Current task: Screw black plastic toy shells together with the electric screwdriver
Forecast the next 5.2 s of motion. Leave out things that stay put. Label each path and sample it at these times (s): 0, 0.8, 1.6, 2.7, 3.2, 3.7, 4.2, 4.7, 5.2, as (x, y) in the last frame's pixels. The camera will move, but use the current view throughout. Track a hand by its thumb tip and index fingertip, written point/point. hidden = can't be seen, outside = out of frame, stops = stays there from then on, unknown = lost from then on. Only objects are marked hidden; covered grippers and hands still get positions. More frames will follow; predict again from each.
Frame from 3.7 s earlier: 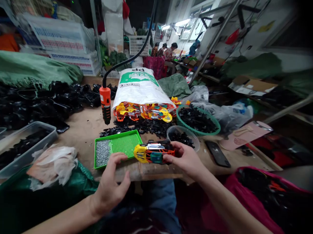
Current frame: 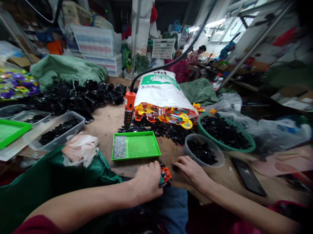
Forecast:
yellow, orange and black toy car shell: (163, 175) (163, 175) (162, 173) (142, 177) (134, 198) (151, 176) (145, 178) stops
orange electric screwdriver: (129, 106) (129, 106) (129, 106) (129, 106) (129, 106) (129, 106) (149, 104) (140, 114) (137, 120)
small black plastic clip: (175, 167) (172, 161) (167, 163) hidden hidden hidden hidden hidden hidden
left hand: (161, 187)/(158, 165) (160, 187)/(157, 167) (160, 184)/(156, 166) (143, 188)/(138, 176) (138, 213)/(129, 186) (151, 190)/(143, 167) (143, 191)/(136, 169) (138, 193)/(132, 171) (140, 190)/(133, 171)
right hand: (182, 168)/(174, 167) (173, 166)/(174, 160) (167, 169)/(169, 167) (149, 175)/(150, 167) (140, 193)/(142, 185) (155, 173)/(156, 169) (138, 116)/(144, 104) (125, 119)/(127, 117) (122, 121)/(125, 123)

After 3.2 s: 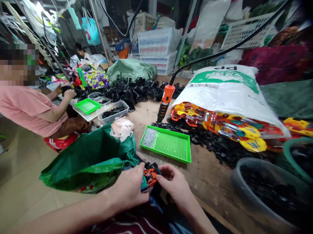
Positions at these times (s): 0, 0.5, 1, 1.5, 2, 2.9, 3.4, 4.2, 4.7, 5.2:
yellow, orange and black toy car shell: (149, 177) (170, 172) (164, 171) (161, 169) (162, 170) (163, 170) (162, 168) stops
orange electric screwdriver: (166, 100) (166, 100) (181, 99) (165, 106) (162, 111) (162, 112) (167, 113) (171, 135) (171, 133) (168, 115)
left hand: (148, 189)/(148, 167) (167, 183)/(165, 160) (159, 180)/(158, 159) (154, 178)/(154, 159) (156, 178)/(155, 160) (156, 177)/(155, 160) (156, 178)/(155, 162) (157, 178)/(155, 162) (156, 175)/(155, 163) (155, 174)/(155, 163)
right hand: (154, 175)/(158, 171) (176, 170)/(179, 168) (173, 110)/(183, 98) (159, 110)/(161, 108) (157, 111)/(159, 114) (156, 112)/(159, 115) (164, 113)/(168, 118) (169, 138)/(170, 145) (169, 135)/(171, 141) (164, 116)/(167, 120)

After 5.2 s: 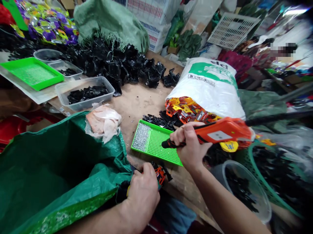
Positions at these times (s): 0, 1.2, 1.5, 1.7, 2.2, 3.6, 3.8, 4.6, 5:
yellow, orange and black toy car shell: (159, 175) (159, 177) (159, 176) (159, 175) (159, 175) (158, 177) (162, 182) (193, 216) (183, 206)
orange electric screwdriver: (210, 133) (176, 114) (203, 121) (235, 148) (239, 178) (289, 179) (288, 162) (279, 137) (279, 137)
left hand: (150, 186)/(148, 170) (149, 183)/(147, 168) (149, 184)/(148, 168) (150, 185)/(149, 169) (150, 185)/(149, 168) (156, 188)/(151, 170) (163, 193)/(159, 174) unknown
right hand: (185, 124)/(187, 130) (165, 112)/(167, 115) (183, 116)/(186, 121) (205, 138)/(207, 148) (205, 167)/(204, 177) (227, 158)/(227, 153) (222, 152)/(228, 140) (203, 206)/(195, 178) (238, 169)/(233, 166)

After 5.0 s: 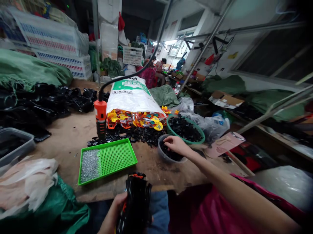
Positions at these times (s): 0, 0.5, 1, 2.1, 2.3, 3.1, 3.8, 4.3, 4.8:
yellow, orange and black toy car shell: (135, 205) (135, 208) (131, 213) (127, 214) (127, 215) (125, 217) (127, 221) (125, 223) (124, 225)
small black plastic piece: hidden hidden (166, 145) (146, 177) (145, 177) (125, 188) (126, 189) hidden hidden
left hand: (131, 194)/(144, 202) (130, 193)/(145, 209) (125, 191)/(143, 198) (118, 195)/(139, 197) (118, 195)/(138, 197) (120, 195)/(131, 202) (121, 198)/(133, 208) (118, 201)/(133, 207) (115, 202)/(135, 210)
right hand: (165, 143)/(163, 143) (160, 143)/(162, 144) (164, 143)/(168, 143) (149, 176)/(147, 178) (149, 176)/(145, 176) (131, 189)/(126, 192) (130, 191)/(129, 196) (123, 185)/(122, 187) unknown

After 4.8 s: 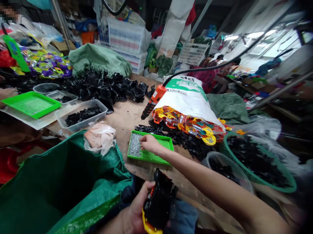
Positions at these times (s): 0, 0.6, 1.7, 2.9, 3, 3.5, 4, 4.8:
yellow, orange and black toy car shell: (159, 203) (162, 204) (164, 201) (164, 201) (165, 201) (164, 203) stops
small black plastic bracket: hidden hidden hidden hidden (183, 169) (170, 173) stops
left hand: (154, 181)/(171, 199) (157, 183)/(171, 200) (162, 182)/(174, 195) (162, 182)/(176, 198) (161, 182)/(176, 198) (161, 183)/(177, 199) stops

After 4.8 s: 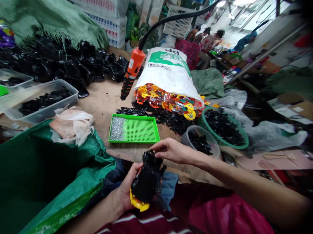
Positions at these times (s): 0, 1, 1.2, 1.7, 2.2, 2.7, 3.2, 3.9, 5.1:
yellow, orange and black toy car shell: (147, 181) (145, 182) (144, 179) (144, 180) (145, 180) (146, 181) (142, 178) (131, 175) (131, 171)
orange electric screwdriver: (133, 70) (133, 70) (133, 70) (133, 70) (133, 70) (133, 70) (133, 70) (145, 83) (138, 103)
left hand: (144, 163)/(160, 174) (142, 163)/(158, 172) (140, 163)/(158, 168) (140, 163)/(158, 168) (141, 162)/(158, 170) (141, 163)/(159, 172) (137, 161)/(155, 170) (127, 160)/(144, 168) (125, 160)/(139, 166)
right hand: (155, 157)/(148, 153) (153, 155)/(148, 153) (153, 152)/(148, 149) (155, 153)/(150, 151) (156, 154)/(150, 153) (156, 155)/(152, 153) (153, 149)/(148, 146) (124, 91)/(126, 85) (120, 104)/(125, 105)

